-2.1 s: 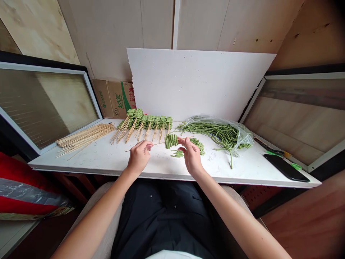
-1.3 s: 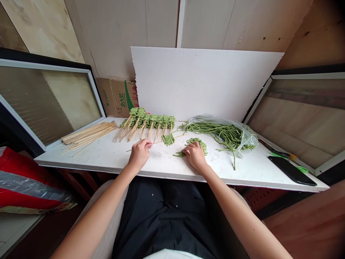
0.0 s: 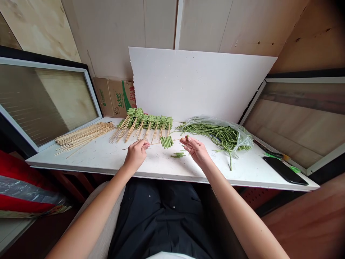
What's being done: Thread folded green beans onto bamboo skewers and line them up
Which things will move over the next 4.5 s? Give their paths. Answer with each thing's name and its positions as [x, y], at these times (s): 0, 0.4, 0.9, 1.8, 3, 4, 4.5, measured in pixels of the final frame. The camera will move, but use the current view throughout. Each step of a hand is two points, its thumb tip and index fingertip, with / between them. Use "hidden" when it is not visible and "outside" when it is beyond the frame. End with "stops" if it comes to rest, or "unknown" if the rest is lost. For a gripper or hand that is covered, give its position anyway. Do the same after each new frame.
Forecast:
short green bean piece: [187, 138] [186, 139] [187, 139] [186, 139] [185, 141] [175, 144] [175, 144]
left hand: [144, 145]/[149, 147] [145, 146]/[149, 147] [145, 146]/[149, 147] [140, 147]/[147, 146] [138, 149]/[147, 147] [142, 148]/[151, 148] [144, 151]/[152, 149]
right hand: [188, 138]/[185, 138] [188, 138]/[185, 139] [188, 138]/[186, 139] [187, 138]/[185, 139] [185, 139]/[184, 141] [176, 143]/[177, 147] [177, 143]/[176, 146]

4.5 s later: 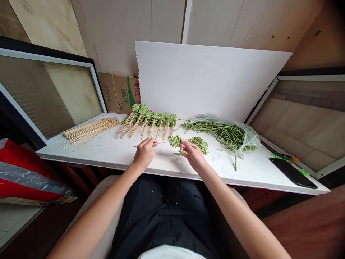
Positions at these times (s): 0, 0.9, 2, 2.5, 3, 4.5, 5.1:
bamboo skewer with green bean pieces: [162, 142] [161, 144] [156, 141] [156, 140] [161, 141] stops
short green bean piece: [180, 141] [176, 140] [170, 138] [171, 136] [179, 138] stops
short green bean piece: hidden [193, 138] [185, 150] hidden hidden hidden hidden
right hand: [182, 140]/[181, 143] [192, 139]/[193, 143] [187, 149]/[184, 151] [198, 137]/[198, 137] [197, 136]/[194, 136] stops

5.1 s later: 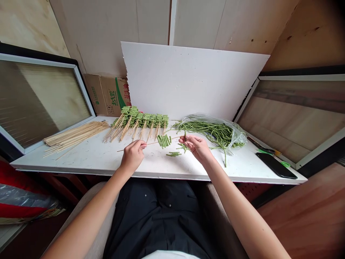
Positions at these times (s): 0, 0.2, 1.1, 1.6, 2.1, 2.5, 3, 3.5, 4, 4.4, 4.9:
short green bean piece: [185, 135] [184, 135] [176, 141] [171, 139] [169, 139] [169, 138] [170, 140] stops
short green bean piece: hidden hidden hidden hidden [175, 152] [176, 147] [184, 135] stops
right hand: [186, 136]/[183, 137] [186, 135]/[184, 137] [177, 141]/[179, 145] [178, 148]/[175, 147] [179, 151]/[177, 152] [181, 147]/[177, 147] [185, 138]/[184, 138] stops

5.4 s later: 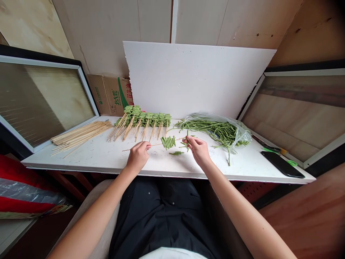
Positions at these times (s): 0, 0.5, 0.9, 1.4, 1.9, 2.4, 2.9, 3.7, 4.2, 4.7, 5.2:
short green bean piece: [188, 136] [179, 142] [179, 140] [172, 136] [173, 138] [175, 140] [176, 140] [175, 141] [175, 140] [175, 141] hidden
short green bean piece: hidden hidden hidden [178, 152] [180, 145] [187, 136] [187, 137] [186, 139] [186, 138] [185, 139] [174, 142]
right hand: [188, 136]/[186, 138] [181, 141]/[180, 144] [181, 140]/[179, 144] [181, 151]/[178, 151] [180, 145]/[180, 144] [189, 137]/[186, 137] [188, 138]/[186, 137] [187, 139]/[185, 139] [188, 137]/[186, 137] [187, 138]/[185, 139] [184, 139]/[183, 140]

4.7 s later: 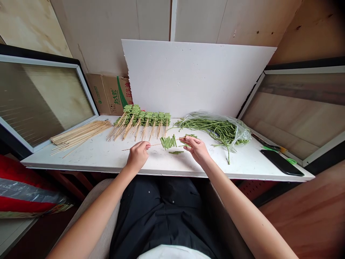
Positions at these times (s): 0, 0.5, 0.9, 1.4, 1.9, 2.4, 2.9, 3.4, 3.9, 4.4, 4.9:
short green bean piece: [185, 138] [174, 141] [174, 140] [173, 142] [174, 138] stops
short green bean piece: hidden hidden hidden hidden hidden [184, 142] [191, 132] [187, 133] stops
right hand: [186, 137]/[184, 138] [184, 138]/[183, 139] [184, 138]/[183, 140] [182, 140]/[182, 142] [183, 140]/[182, 136] [185, 143]/[183, 145] [192, 132]/[191, 133] [188, 132]/[187, 132] [188, 132]/[184, 132] stops

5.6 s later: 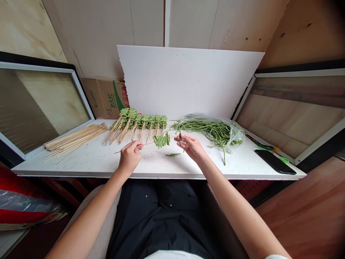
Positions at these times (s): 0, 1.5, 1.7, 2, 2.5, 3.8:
short green bean piece: [180, 136] [178, 137] [178, 137] [177, 137] [178, 136] [172, 140]
right hand: [181, 134]/[179, 136] [179, 137]/[177, 138] [179, 138]/[176, 139] [178, 138]/[176, 140] [180, 138]/[177, 138] [173, 141]/[173, 143]

